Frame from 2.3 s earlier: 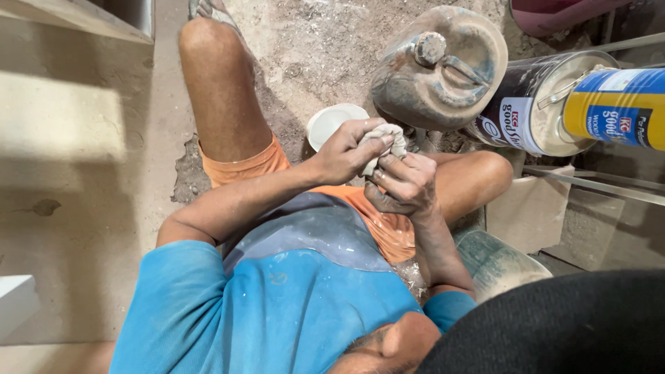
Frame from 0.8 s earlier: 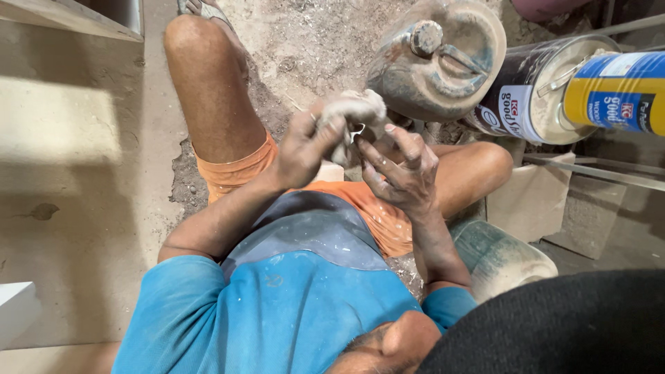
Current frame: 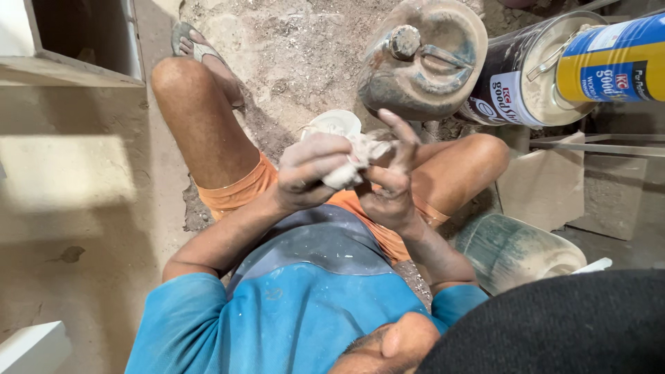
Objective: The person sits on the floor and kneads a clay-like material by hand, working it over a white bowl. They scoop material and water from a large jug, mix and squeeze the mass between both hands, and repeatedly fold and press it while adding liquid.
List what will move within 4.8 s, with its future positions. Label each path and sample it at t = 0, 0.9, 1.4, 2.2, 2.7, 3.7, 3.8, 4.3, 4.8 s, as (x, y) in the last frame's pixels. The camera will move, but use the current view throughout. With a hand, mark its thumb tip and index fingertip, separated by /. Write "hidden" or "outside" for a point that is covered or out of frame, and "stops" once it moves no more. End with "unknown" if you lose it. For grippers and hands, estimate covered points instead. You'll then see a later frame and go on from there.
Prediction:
crumpled off-white rag: (353, 160) (254, 86) (354, 142) (283, 80) (364, 158) (376, 107) (378, 114) (346, 109) (373, 137)
left hand: (356, 180)/(351, 155) (261, 92)/(269, 79) (358, 181)/(368, 150) (258, 99)/(279, 79) (370, 157)/(372, 156) (384, 137)/(397, 102) (405, 153)/(422, 125) (349, 140)/(365, 112) (376, 129)/(376, 126)
right hand: (354, 179)/(349, 166) (360, 172)/(347, 146) (355, 163)/(367, 142) (357, 151)/(347, 126) (347, 194)/(351, 190) (436, 132)/(409, 87) (438, 131)/(421, 88) (437, 106)/(398, 61) (370, 122)/(448, 84)

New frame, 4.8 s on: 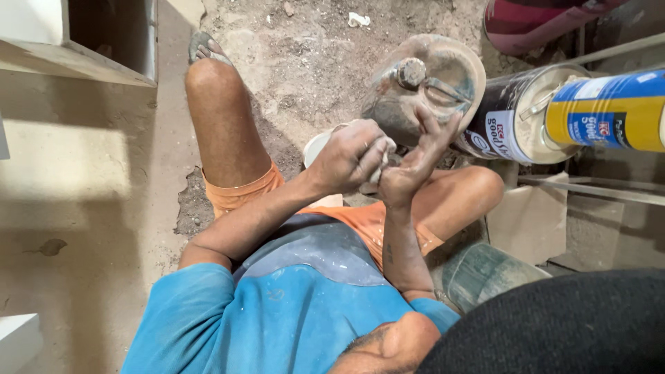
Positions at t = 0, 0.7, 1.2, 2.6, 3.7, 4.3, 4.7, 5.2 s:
crumpled off-white rag: (381, 156) (432, 97) (369, 117) (350, 151) (371, 94) (335, 117) (400, 139) (333, 125)
left hand: (385, 149)/(386, 146) (355, 138)/(393, 119) (352, 169)/(365, 152) (334, 140)/(347, 118) (336, 165)/(372, 166) (331, 179)/(354, 173) (324, 181)/(334, 169) (334, 217)/(353, 193)
right hand: (380, 142)/(454, 115) (432, 86)/(422, 78) (357, 114)/(354, 108) (357, 117)/(355, 125) (371, 83)/(353, 103) (337, 105)/(329, 120) (398, 161)/(380, 152) (346, 115)/(323, 122)

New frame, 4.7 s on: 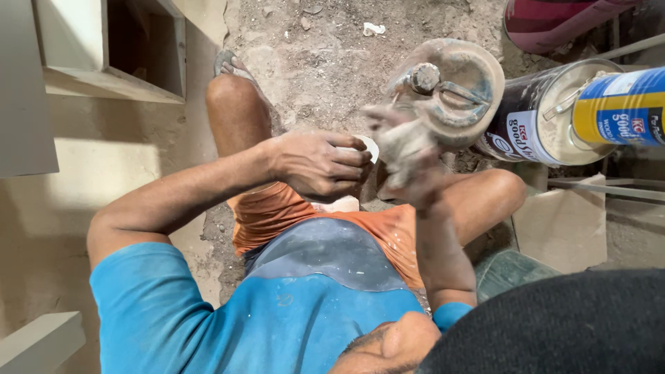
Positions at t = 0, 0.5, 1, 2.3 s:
crumpled off-white rag: (401, 143) (340, 133) (367, 188) (363, 101)
left hand: (333, 188)/(343, 176) (343, 223)/(361, 199) (313, 175)/(334, 191) (298, 95)/(323, 136)
right hand: (398, 166)/(381, 157) (352, 122)/(332, 130) (346, 181)/(363, 156) (386, 89)/(351, 68)

